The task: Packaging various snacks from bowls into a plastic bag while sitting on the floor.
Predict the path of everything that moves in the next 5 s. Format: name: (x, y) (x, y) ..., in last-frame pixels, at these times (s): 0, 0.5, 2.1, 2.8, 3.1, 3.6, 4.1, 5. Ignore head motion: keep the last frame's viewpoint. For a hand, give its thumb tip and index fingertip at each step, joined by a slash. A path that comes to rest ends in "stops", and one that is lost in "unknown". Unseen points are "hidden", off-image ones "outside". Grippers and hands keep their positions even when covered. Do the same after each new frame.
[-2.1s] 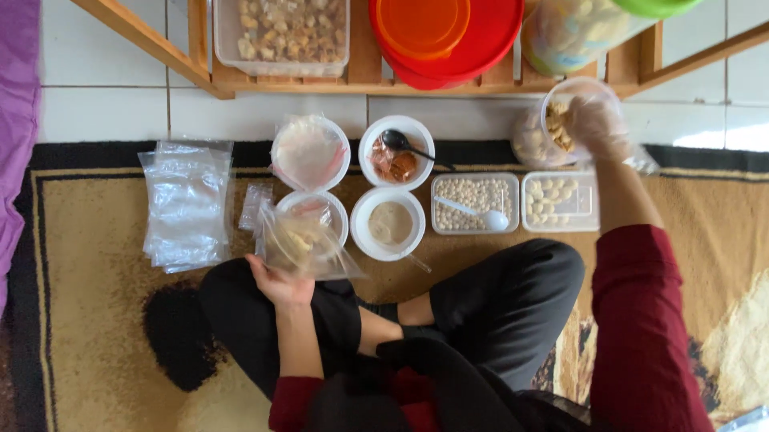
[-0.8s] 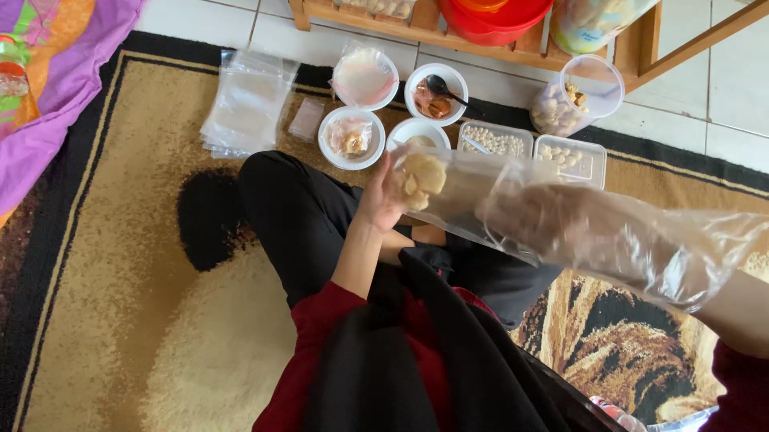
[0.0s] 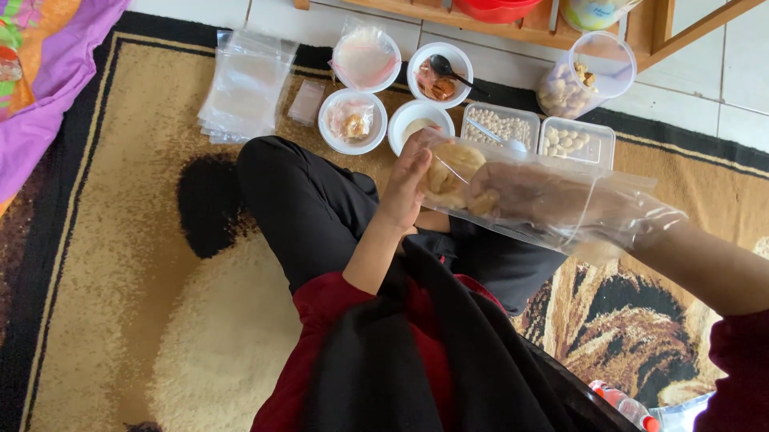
clear zip bag of snacks: (519, 194) (514, 186) (475, 157) (379, 151) (376, 158) (379, 132) (384, 125) (375, 135)
round orange jar lid: outside outside outside outside outside (595, 90) (593, 76) (593, 72)
left hand: (427, 150)/(440, 126) (424, 147)/(433, 123) (401, 140)/(415, 135) (322, 137)/(355, 131) (321, 138)/(348, 131) (322, 114)/(345, 131) (326, 107)/(348, 125) (319, 119)/(344, 122)
right hand: (494, 210)/(468, 197) (496, 205)/(478, 189) (562, 123)/(510, 119) outside outside (609, 98)/(626, 90) (599, 67)/(619, 58) (593, 188)/(591, 191)

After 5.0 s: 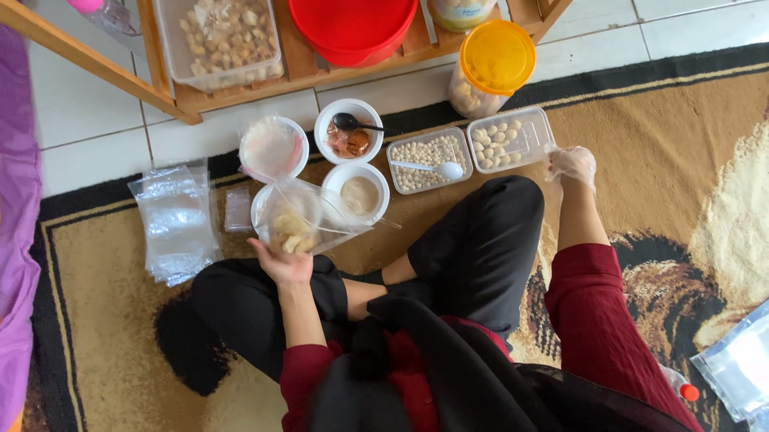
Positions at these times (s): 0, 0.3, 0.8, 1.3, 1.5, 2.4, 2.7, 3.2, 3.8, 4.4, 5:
clear rectangular lid: (511, 139) (516, 138) (524, 127) (475, 112) stops
left hand: (247, 235)/(274, 221) (245, 232)/(277, 221) (251, 233)/(276, 213) (252, 238)/(275, 215) (255, 229)/(277, 214) (255, 221)/(280, 211) (256, 222)/(281, 211) (254, 230)/(282, 221) (260, 234)/(284, 219) (262, 234)/(287, 215) (278, 227)/(306, 233)
right hand: (552, 154)/(552, 156) (556, 145)/(564, 146) (580, 109)/(577, 113) (571, 91)/(566, 112) (559, 136)/(560, 147) (506, 126)/(518, 125) (544, 120)/(542, 120) (490, 123)/(490, 117) (318, 220)/(306, 224) (348, 201)/(315, 181) (318, 210)/(265, 192)

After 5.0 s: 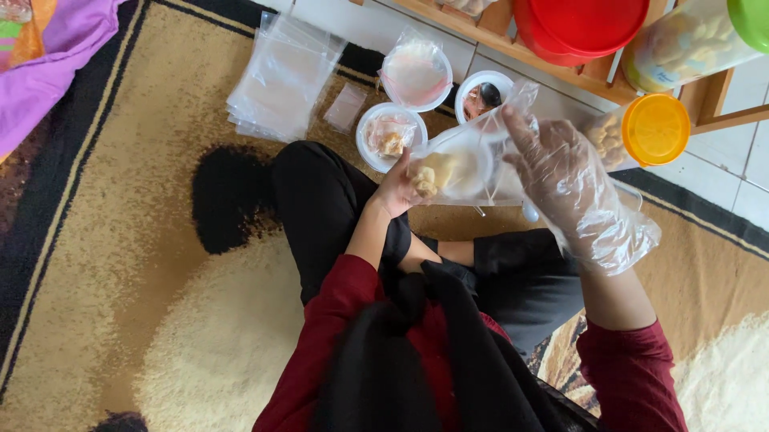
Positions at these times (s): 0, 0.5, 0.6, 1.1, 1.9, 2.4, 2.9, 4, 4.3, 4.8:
clear zip bag of snacks: (466, 158) (451, 151) (449, 146) (438, 148) (439, 150) (428, 151) (445, 152) stops
clear rectangular lid: outside outside outside (582, 164) (640, 202) (613, 202) (606, 206) stops
white plastic spoon: (530, 210) (530, 210) (530, 210) (530, 210) (530, 210) (530, 210) (530, 210) (519, 185) (531, 175) (528, 178)
left hand: (405, 144)/(427, 166) (399, 149)/(426, 158) (400, 145)/(419, 158) (407, 129)/(423, 157) (406, 131)/(419, 150) (396, 133)/(410, 151) (413, 131)/(425, 151) (412, 133)/(427, 147) (411, 136)/(425, 152) (409, 134)/(421, 151)
right hand: (508, 153)/(505, 105) (609, 144)/(617, 124) (588, 166)/(598, 142) (540, 212)/(548, 147) (623, 239)/(623, 176) (602, 233)/(597, 178) (557, 191)/(564, 163) (523, 207)/(529, 149) (531, 210)/(530, 152) (529, 212)/(525, 155)

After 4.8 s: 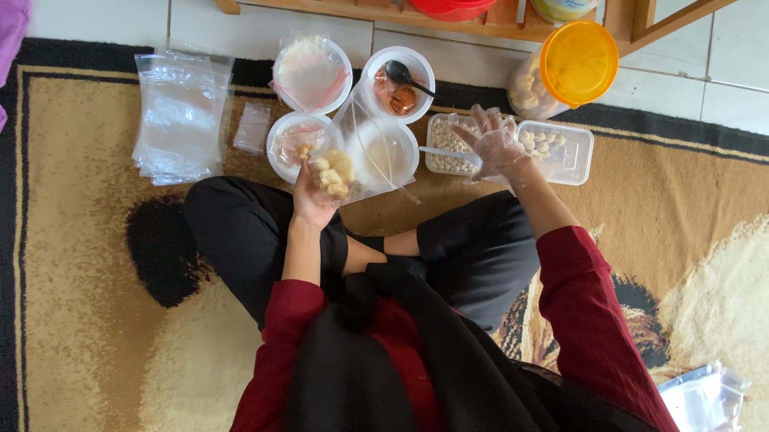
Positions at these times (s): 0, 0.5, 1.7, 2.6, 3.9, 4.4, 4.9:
clear zip bag of snacks: (354, 154) (322, 145) (230, 83) (332, 151) (358, 173) (364, 176) (367, 182)
small packet of brown snacks: (299, 146) hidden (286, 147) (416, 183) (411, 217) (427, 196) (384, 238)
left hand: (304, 149)/(324, 161) (280, 157)/(296, 165) (176, 131)/(208, 123) (251, 139)/(271, 126) (282, 144)/(297, 130) (292, 145)/(308, 131) (295, 142)/(306, 131)
right hand: (470, 184)/(451, 126) (469, 187)/(455, 124) (292, 156)/(309, 143) (404, 189)/(429, 174) (410, 215)/(413, 189) (432, 199)/(450, 184) (410, 239)/(396, 238)

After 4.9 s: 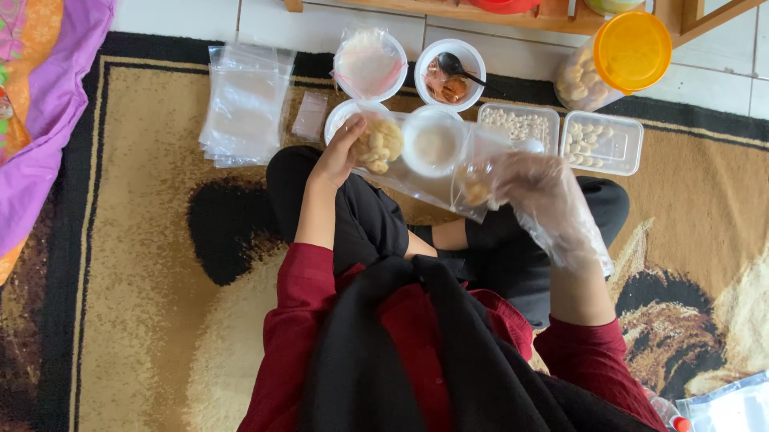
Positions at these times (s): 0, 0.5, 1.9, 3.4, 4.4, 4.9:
clear zip bag of snacks: (427, 161) (424, 166) (426, 174) (327, 68) (331, 70) (340, 76)
small packet of brown snacks: (476, 186) (457, 193) (402, 163) (321, 90) (327, 93) (336, 98)
small packet of white balls: hidden hidden hidden (367, 137) (366, 129) (412, 88)
left hand: (365, 117)/(368, 113) (374, 119)/(370, 110) (367, 125)/(373, 115) (271, 98)/(293, 95) (274, 99)/(297, 99) (281, 97)/(301, 98)
right hand: (495, 193)/(482, 191) (471, 193)/(445, 177) (424, 172)/(412, 162) (384, 124)/(390, 128) (392, 130)/(387, 80) (416, 93)/(433, 73)

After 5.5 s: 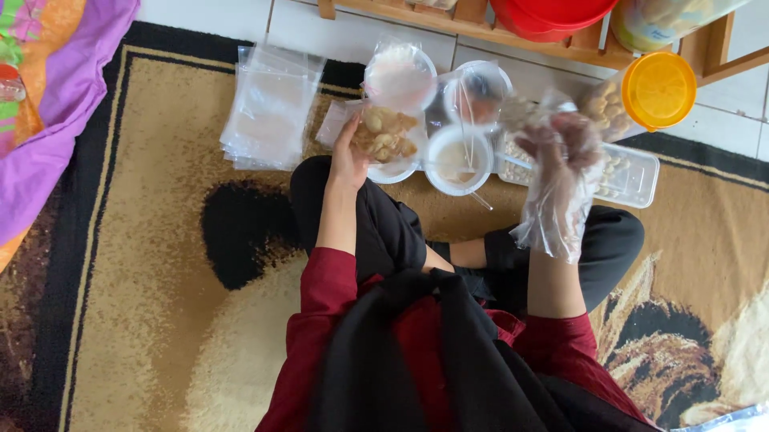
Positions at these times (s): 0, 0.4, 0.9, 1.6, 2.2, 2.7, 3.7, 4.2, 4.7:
clear zip bag of snacks: (421, 124) (427, 130) (436, 150) (444, 171) (442, 178) (437, 157) (387, 120) (409, 145) (408, 154)
small packet of brown snacks: (404, 134) (408, 135) (412, 148) (418, 148) (418, 157) (414, 145) hidden hidden hidden
small packet of white balls: (520, 115) (543, 118) (463, 165) (426, 176) (420, 177) (417, 170) (375, 133) (391, 154) (390, 160)
small sachet of beige powder: hidden hidden hidden hidden hidden hidden (457, 133) (495, 136) (460, 171)
left hand: (357, 111)/(367, 114) (360, 114)/(368, 113) (371, 118)/(375, 111) (382, 124)/(387, 112) (385, 130)/(391, 119) (373, 123)/(379, 113) (316, 116)/(329, 115) (344, 126)/(348, 125) (347, 128)/(353, 122)
right hand: (537, 119)/(546, 123) (567, 132)/(577, 137) (495, 163)/(486, 157) (469, 176)/(446, 166) (444, 199)/(428, 170) (475, 174)/(459, 165) (458, 132)/(458, 127) (499, 138)/(503, 140) (474, 176)/(471, 172)

